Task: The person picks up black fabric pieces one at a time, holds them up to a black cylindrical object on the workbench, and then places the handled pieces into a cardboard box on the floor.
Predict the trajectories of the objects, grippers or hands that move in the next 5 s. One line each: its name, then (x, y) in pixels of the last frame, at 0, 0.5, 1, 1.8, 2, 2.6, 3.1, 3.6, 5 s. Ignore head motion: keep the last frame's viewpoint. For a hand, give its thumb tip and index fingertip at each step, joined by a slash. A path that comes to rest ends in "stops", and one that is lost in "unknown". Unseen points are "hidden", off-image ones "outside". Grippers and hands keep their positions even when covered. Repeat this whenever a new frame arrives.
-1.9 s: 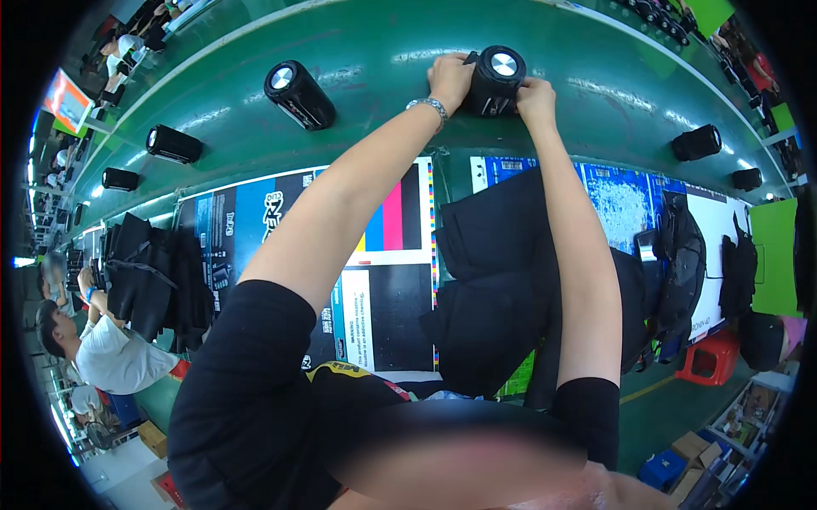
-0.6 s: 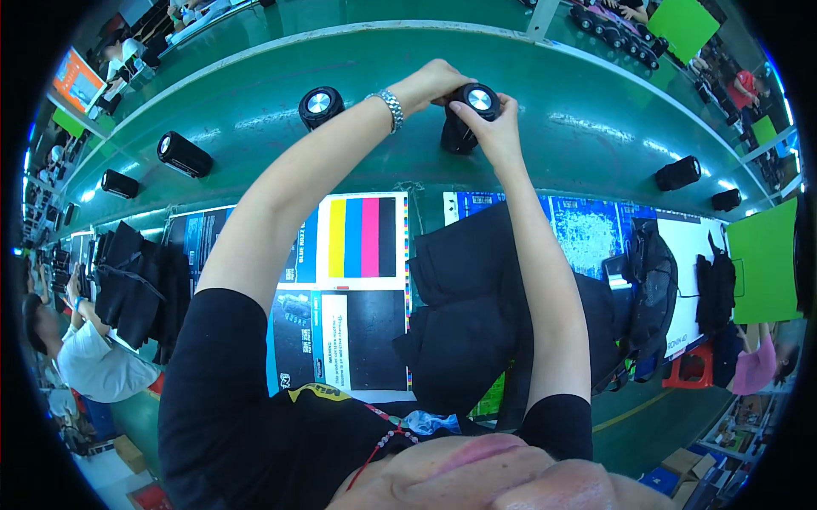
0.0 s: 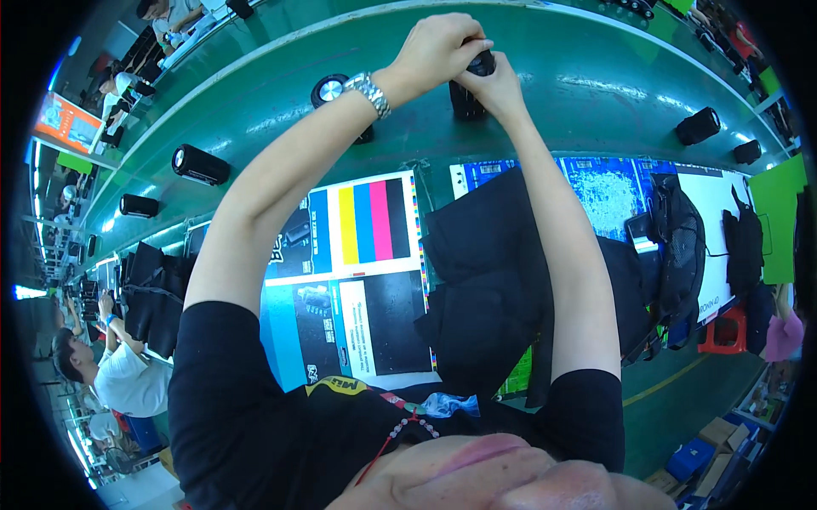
black cylindrical speaker: (470, 92) (498, 84) (522, 86) (593, 93) stops
black fabric sleeve: (477, 69) (500, 70) (513, 93) (245, 371) stops
black fabric sleeve: hidden hidden hidden hidden hidden hidden hidden (430, 264) (481, 170)
small stack of black fabric pieces: hidden hidden hidden hidden hidden (198, 321) (305, 289) (342, 237) (363, 291)
left hand: (490, 43)/(480, 39) (454, 24)/(490, 40) (462, 76)/(461, 75) (174, 290)/(148, 284) (161, 308)/(152, 301) (180, 342)/(160, 336) (274, 296)/(279, 277) (295, 230)/(309, 220) (449, 113)/(482, 129)
right hand: (450, 71)/(484, 60) (532, 25)/(503, 36) (531, 55)/(520, 59) (314, 121)/(316, 126) (293, 180)/(294, 183) (327, 206)/(328, 210) (280, 245)/(272, 259) (453, 214)/(425, 226) (528, 163)/(521, 157)

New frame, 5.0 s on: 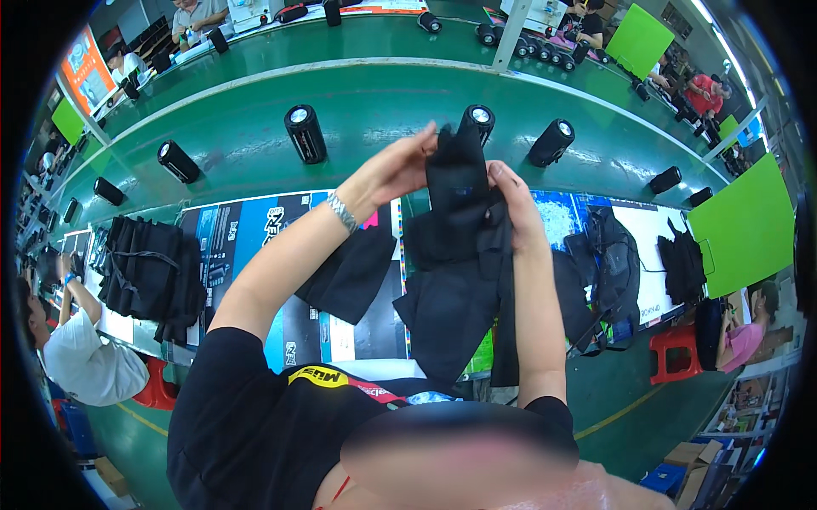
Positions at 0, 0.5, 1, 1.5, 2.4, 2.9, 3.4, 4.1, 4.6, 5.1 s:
black cylindrical speaker: (476, 125) (476, 125) (476, 125) (451, 154) (460, 128) (485, 140) (496, 148) (509, 146) (523, 155) (514, 148)
black fabric sleeve: (457, 176) (489, 122) (441, 122) (449, 127) (467, 124) (491, 106) (523, 118) (518, 133) (520, 157) (514, 152)
left hand: (441, 134)/(460, 148) (467, 101)/(464, 102) (419, 116)/(420, 117) (453, 110)/(458, 117) (445, 83)/(455, 90) (483, 99)/(479, 95) (507, 112)/(506, 107) (504, 99)/(519, 119) (485, 121)/(488, 133) (465, 164)/(466, 152)
right hand: (489, 172)/(485, 169) (508, 116)/(511, 114) (453, 116)/(453, 119) (471, 127)/(469, 133) (489, 132)/(476, 144) (474, 137)/(506, 119) (499, 124)/(522, 131) (525, 107)/(518, 113) (550, 135)/(541, 147) (510, 144)/(476, 137)

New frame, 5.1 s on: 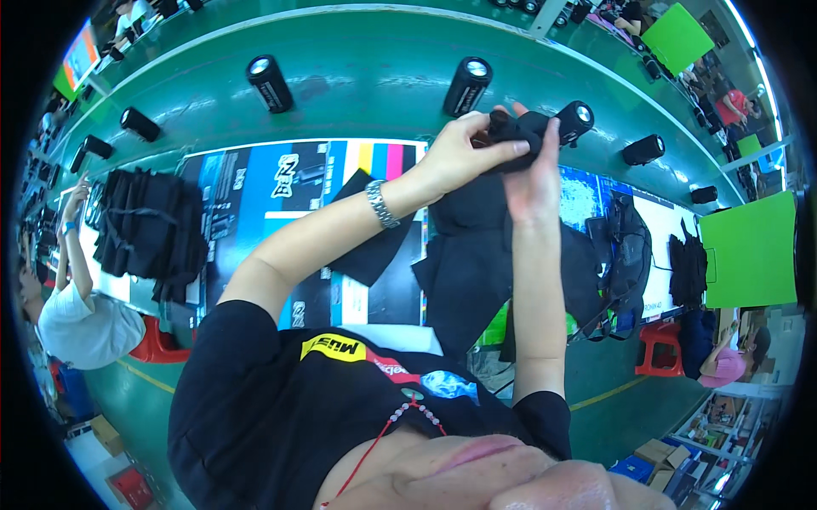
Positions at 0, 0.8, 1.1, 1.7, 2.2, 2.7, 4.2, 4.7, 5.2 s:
black cylindrical speaker: (467, 87) (467, 87) (467, 87) (467, 87) (467, 87) (467, 87) (494, 112) (519, 96) (533, 104)
black fabric sleeve: (517, 138) (364, 208) (399, 205) (442, 179) (543, 98) (494, 74) (482, 119) (509, 96) (533, 85)
black fabric sleeve: hidden hidden hidden hidden hidden (498, 137) hidden (515, 153) (520, 157)
left hand: (512, 136)/(511, 122) (407, 143)/(412, 147) (434, 150)/(418, 131) (412, 108)/(443, 129) (515, 80)/(511, 79) (469, 68)/(471, 71) (486, 101)/(481, 102) (492, 74)/(479, 74) (516, 69)/(516, 63)
right hand: (557, 123)/(523, 107) (442, 176)/(427, 167) (417, 182)/(409, 178) (482, 170)/(484, 170) (556, 95)/(559, 88) (508, 82)/(505, 91) (521, 132)/(520, 133) (529, 111)/(515, 130) (502, 120)/(527, 102)

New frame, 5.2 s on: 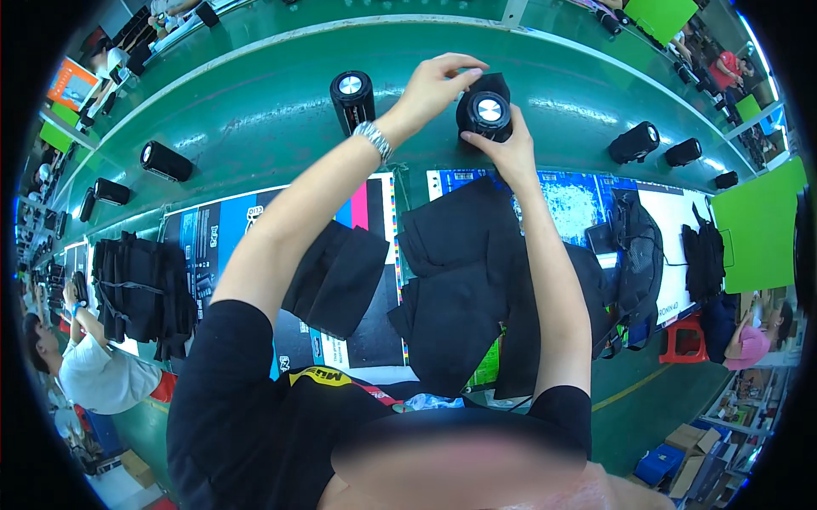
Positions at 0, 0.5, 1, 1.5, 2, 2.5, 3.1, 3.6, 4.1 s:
black cylindrical speaker: (484, 119) (506, 117) (530, 130) (523, 119) (531, 123) (541, 152) stops
black fabric sleeve: (488, 89) (496, 88) (537, 107) (524, 105) (528, 130) (540, 153) stops
black fabric sleeve: (500, 168) (505, 172) (538, 172) (525, 173) (509, 175) (487, 177) (376, 170) (471, 102) (415, 83)
left hand: (476, 69)/(477, 61) (501, 79)/(486, 77) (530, 85)/(517, 81) (500, 64)/(526, 85) (487, 82)/(495, 97) (440, 180)/(443, 157) (343, 162)/(359, 152) (453, 82)/(460, 81) (392, 71)/(398, 79)
right hand: (471, 131)/(498, 103) (488, 112)/(500, 106) (504, 121)/(518, 106) (545, 71)/(526, 82) (540, 101)/(530, 112) (543, 133)/(501, 106) (399, 183)/(393, 165) (502, 81)/(504, 86) (440, 70)/(441, 82)

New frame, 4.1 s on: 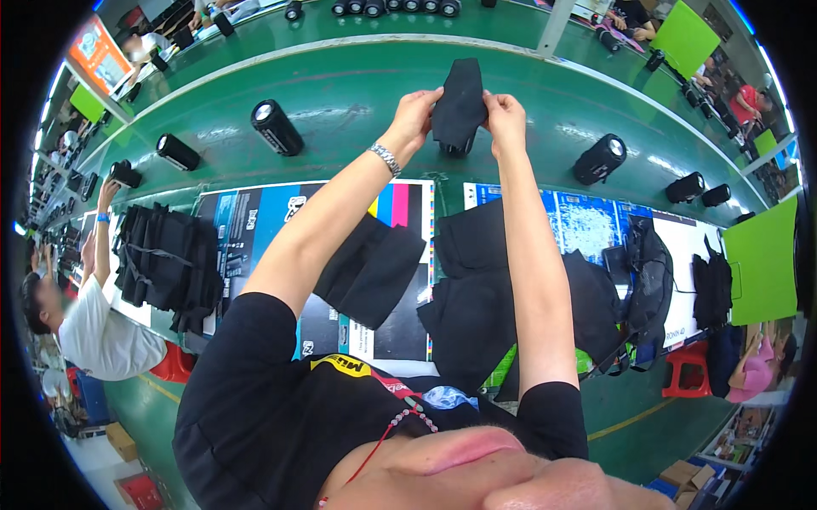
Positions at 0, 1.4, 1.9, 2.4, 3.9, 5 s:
black cylindrical speaker: (456, 140) (456, 140) (456, 140) (510, 149) (502, 138) (515, 123)
black fabric sleeve: (460, 102) (486, 108) (493, 114) (514, 132) (504, 146) (500, 132)
left hand: (440, 88)/(445, 96) (466, 104)/(473, 107) (473, 114)/(478, 116) (518, 100)/(521, 112) (464, 69)/(525, 107) (509, 98)/(505, 108)
right hand: (483, 92)/(483, 103) (505, 100)/(509, 114) (513, 106)/(514, 117) (528, 130)/(527, 141) (534, 137)/(495, 140) (494, 112)/(524, 101)

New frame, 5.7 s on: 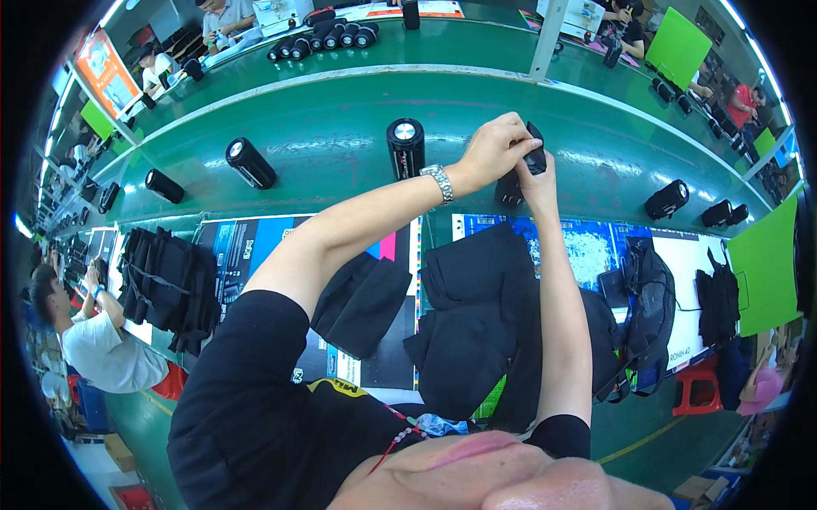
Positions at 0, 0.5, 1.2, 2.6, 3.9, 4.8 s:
black cylindrical speaker: (513, 181) (536, 174) (559, 187) (597, 190) stops
black fabric sleeve: (532, 150) (539, 156) (560, 193) (593, 193) stops
black fabric sleeve: hidden hidden hidden (359, 271) (506, 151) (483, 151)
left hand: (538, 145)/(532, 141) (525, 119)/(547, 140) (471, 170)/(478, 170) (358, 256)/(368, 241) (488, 119)/(488, 130) (461, 137)/(458, 147)
right hand: (512, 157)/(532, 149) (575, 136)/(538, 136) (593, 184)/(583, 181) (377, 257)/(382, 251) (525, 130)/(521, 133) (497, 148)/(496, 155)

